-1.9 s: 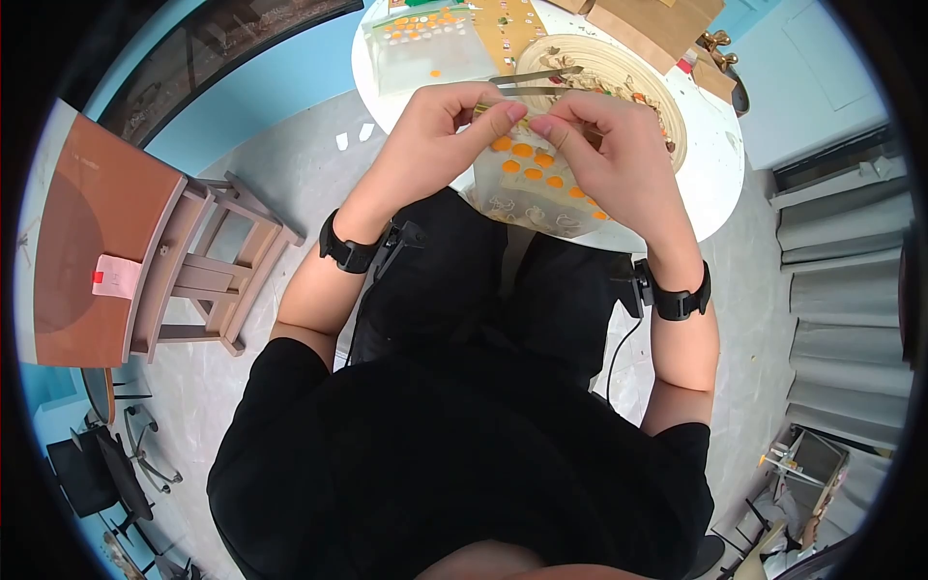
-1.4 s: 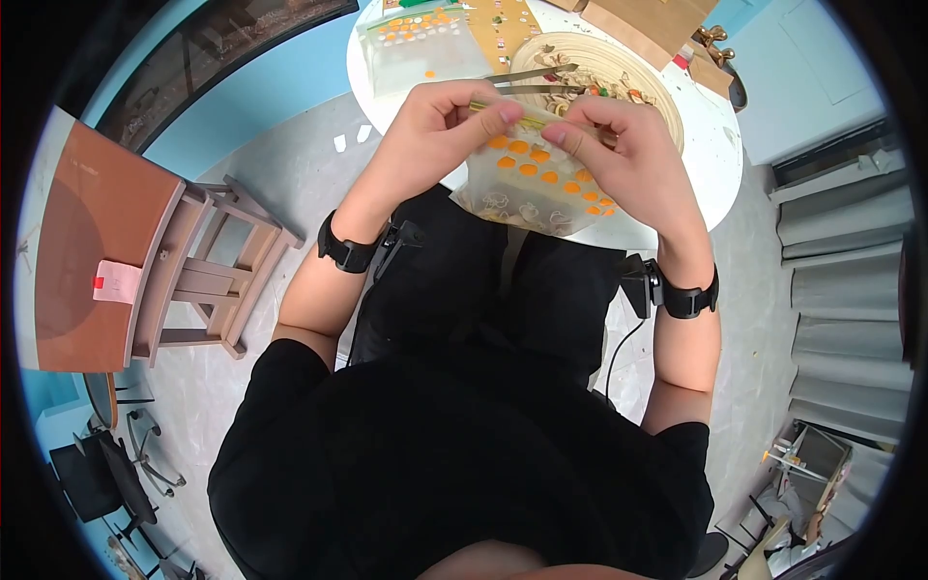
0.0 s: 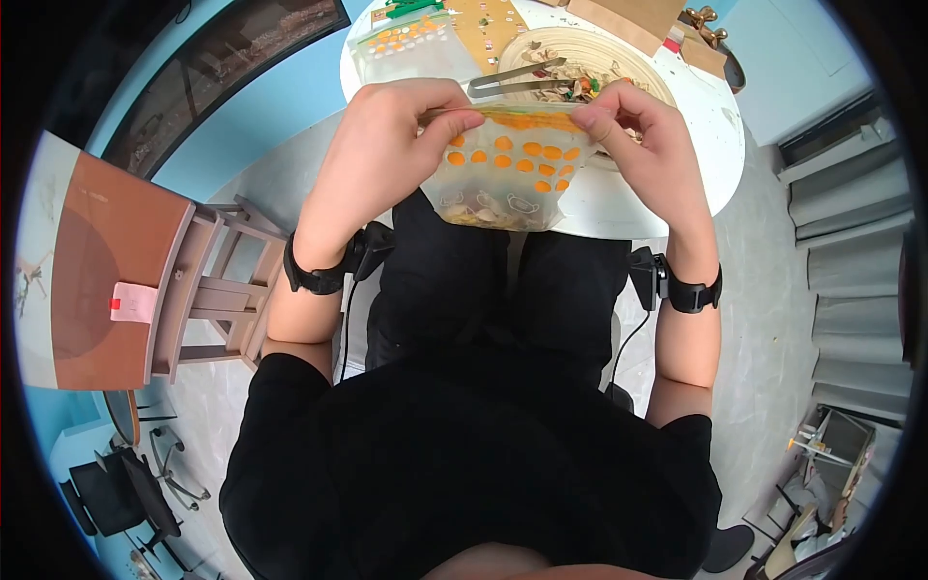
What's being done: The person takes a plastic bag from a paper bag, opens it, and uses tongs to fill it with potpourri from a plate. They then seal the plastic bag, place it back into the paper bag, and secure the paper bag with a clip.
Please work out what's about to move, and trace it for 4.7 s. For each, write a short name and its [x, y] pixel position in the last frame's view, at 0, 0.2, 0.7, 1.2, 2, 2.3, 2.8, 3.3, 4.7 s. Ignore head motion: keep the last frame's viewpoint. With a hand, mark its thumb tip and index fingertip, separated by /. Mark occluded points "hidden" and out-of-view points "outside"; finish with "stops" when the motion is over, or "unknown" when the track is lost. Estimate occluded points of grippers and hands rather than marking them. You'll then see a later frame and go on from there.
orange-dotted zip bag of potpourri: [508, 167] [516, 164] [528, 181] [529, 190] [508, 187] [494, 186] [525, 184] [619, 104] [371, 26]
left hand: [474, 119]/[457, 117] [490, 122]/[468, 104] [534, 136]/[517, 112] [540, 141]/[516, 137] [458, 154]/[444, 153] [453, 143]/[440, 145] [416, 137]/[403, 156] [472, 27]/[451, 80] [328, 84]/[349, 90]
right hand: [571, 118]/[581, 124] [564, 116]/[580, 124] [555, 125]/[569, 125] [548, 129]/[562, 136] [539, 151]/[560, 150] [519, 158]/[548, 157] [568, 150]/[595, 159] [707, 123]/[693, 128] outside

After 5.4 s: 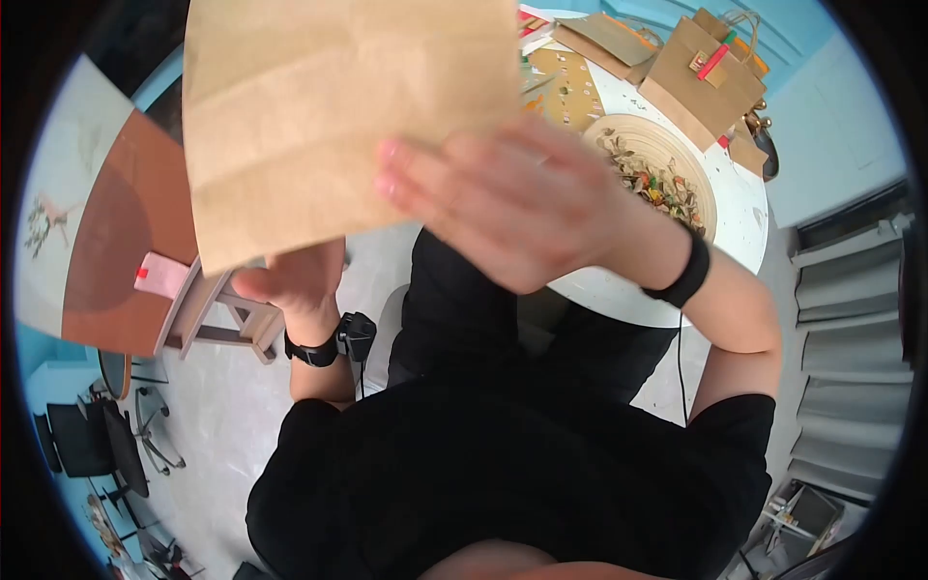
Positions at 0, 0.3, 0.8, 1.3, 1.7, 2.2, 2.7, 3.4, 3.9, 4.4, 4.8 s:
orange-dotted zip bag of potpourri: [534, 99] [534, 99] [534, 99] [534, 99] [534, 99] [534, 99] [471, 165] [395, 236] [355, 299] [362, 303] [379, 301]
brown paper bag with handles: [348, 116] [304, 179] [314, 243] [361, 238] [320, 236] [322, 233] [384, 260] [376, 261] [391, 242] stops
left hand: [227, 272]/[274, 148] [227, 253]/[235, 202] [202, 310]/[214, 269] [266, 261]/[277, 243] [307, 251]/[294, 219] [252, 275]/[263, 262] [325, 262]/[335, 265] [314, 235]/[326, 271] [310, 230]/[327, 262] [291, 235]/[309, 265] [293, 236]/[302, 246]
right hand: [447, 186]/[413, 161] [398, 290]/[356, 271] [449, 236]/[440, 251] [415, 227]/[409, 224] [348, 258]/[365, 251] [415, 217]/[425, 207] [502, 112]/[486, 88] [449, 181]/[462, 182] [430, 275]/[444, 236] [456, 241]/[463, 179] [460, 196]/[491, 192]

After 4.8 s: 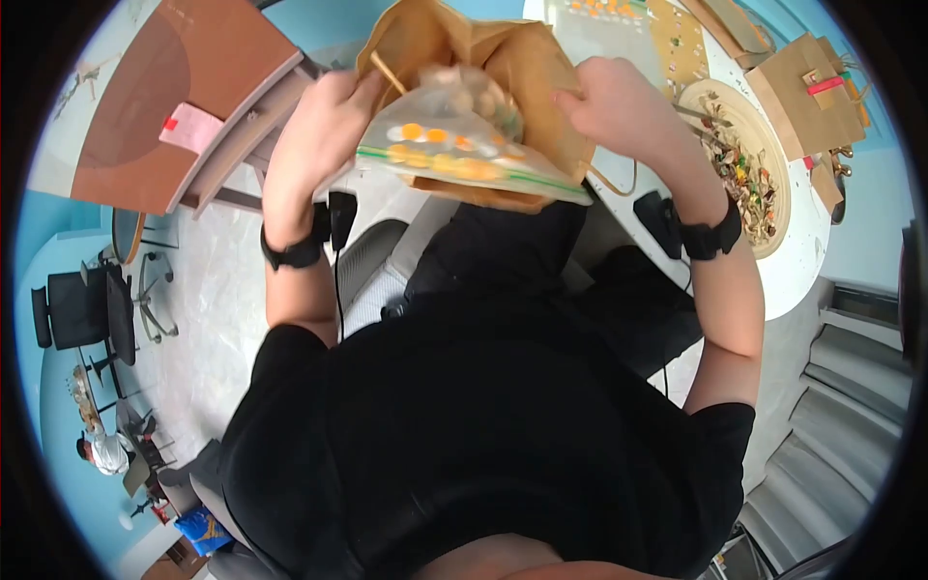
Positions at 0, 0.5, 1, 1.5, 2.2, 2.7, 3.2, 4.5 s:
orange-dotted zip bag of potpourri: [464, 138] [455, 133] [471, 174] [582, 216] hidden hidden hidden hidden
brown paper bag with handles: [471, 101] [459, 121] [470, 156] [539, 189] [625, 204] [601, 181] [583, 164] [577, 168]
left hand: [361, 63]/[366, 84] [339, 95]/[345, 114] [357, 120]/[353, 78] [452, 186]/[455, 112] [545, 124]/[544, 136] [523, 93]/[522, 112] [502, 87]/[506, 105] [498, 123]/[499, 106]
right hand: [568, 79]/[600, 90] [566, 85]/[604, 87] [569, 94]/[604, 101] [628, 96]/[653, 107] [719, 184]/[728, 178] [853, 334]/[850, 335] [717, 176]/[737, 142] [651, 184]/[663, 159]

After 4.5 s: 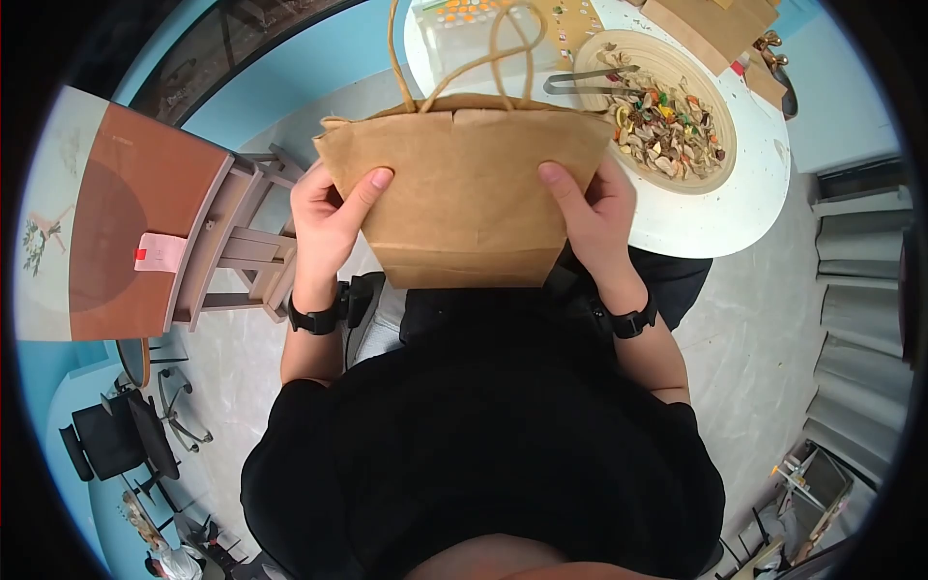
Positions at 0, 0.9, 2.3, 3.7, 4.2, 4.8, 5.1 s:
brown paper bag with handles: [467, 188] [347, 151] [373, 157] [496, 251] [891, 209] [791, 99] [794, 95]
green bag clip: hidden outside [408, 50] [554, 207] hidden [808, 81] [813, 82]
left hand: [383, 179]/[380, 162] [242, 133]/[247, 124] [288, 133]/[287, 121] [454, 191]/[457, 161] [450, 70]/[482, 59] [496, 39]/[515, 42] [486, 36]/[505, 41]
right hand: [545, 172]/[551, 140] outside [440, 41]/[427, 26] [561, 228]/[561, 154] unknown

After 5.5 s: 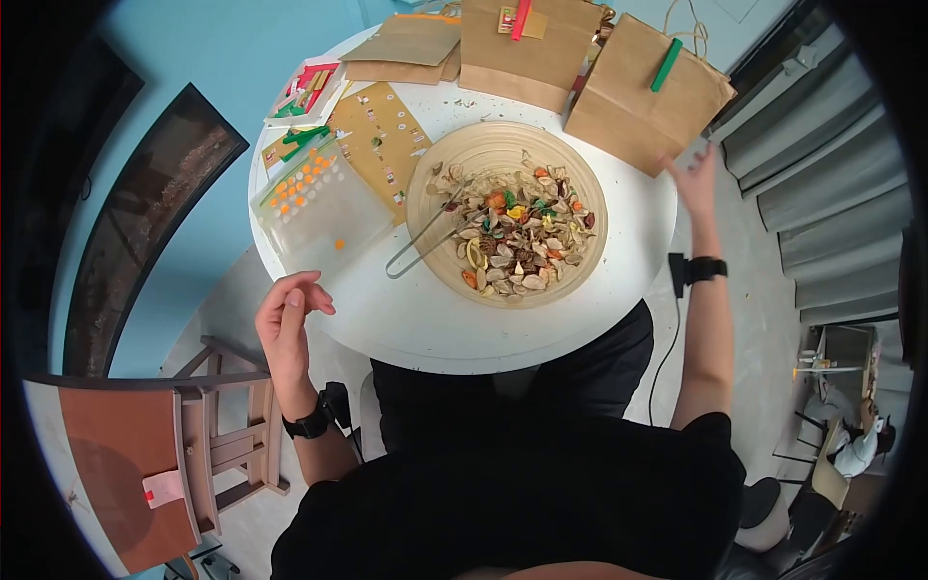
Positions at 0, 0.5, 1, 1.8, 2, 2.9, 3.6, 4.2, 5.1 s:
orange-dotted zip bag with green and yellow seal: [322, 210] [322, 210] [325, 216] [340, 319] [365, 324] [489, 176] [682, 235] [629, 247] [615, 213]
metal tongs: [429, 235] [429, 235] [429, 235] [429, 235] [429, 235] [429, 235] [429, 235] [446, 219] [463, 220]
left hand: [297, 290]/[317, 275] [281, 269]/[298, 260] [292, 245]/[279, 250] [265, 328]/[260, 326] [291, 307]/[285, 307] [381, 212]/[398, 167] [427, 248]/[408, 219] [418, 242]/[408, 225] [461, 237]/[446, 237]
right hand: [665, 148]/[708, 140] [642, 154]/[668, 156] [567, 142]/[575, 126] [395, 250]/[382, 249] [423, 297]/[411, 287] [597, 202]/[599, 194] [717, 225]/[719, 216] [654, 234]/[659, 240] [646, 193]/[641, 185]

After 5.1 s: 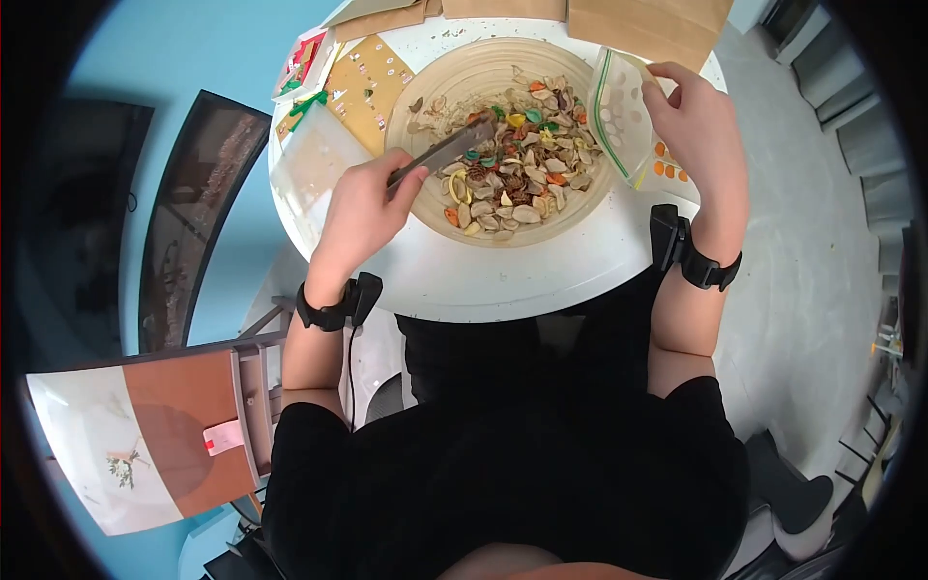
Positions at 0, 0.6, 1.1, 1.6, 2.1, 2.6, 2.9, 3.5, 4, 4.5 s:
orange-dotted zip bag with green and yellow seal: [638, 123] [648, 120] [670, 116] [643, 115] [619, 113] [646, 106] [642, 108] [638, 106] [619, 108] [629, 108]
metal tongs: [439, 154] [562, 100] [473, 103] [504, 134] [502, 104] [498, 107] [510, 122] [506, 127] [508, 99] [476, 125]
left hand: [421, 173]/[409, 175] [535, 119]/[518, 117] [451, 113]/[437, 115] [484, 149]/[471, 142] [478, 127]/[465, 124] [478, 122]/[461, 123] [490, 144]/[474, 133] [486, 143]/[474, 141] [489, 126]/[477, 124] [457, 140]/[443, 147]
right hand: [653, 85]/[652, 79] [672, 79]/[675, 76] [697, 77]/[694, 77] [662, 76]/[667, 75] [641, 77]/[639, 76] [667, 67]/[672, 66] [664, 69]/[669, 68] [660, 69]/[665, 67] [645, 61]/[645, 74] [649, 63]/[651, 75]

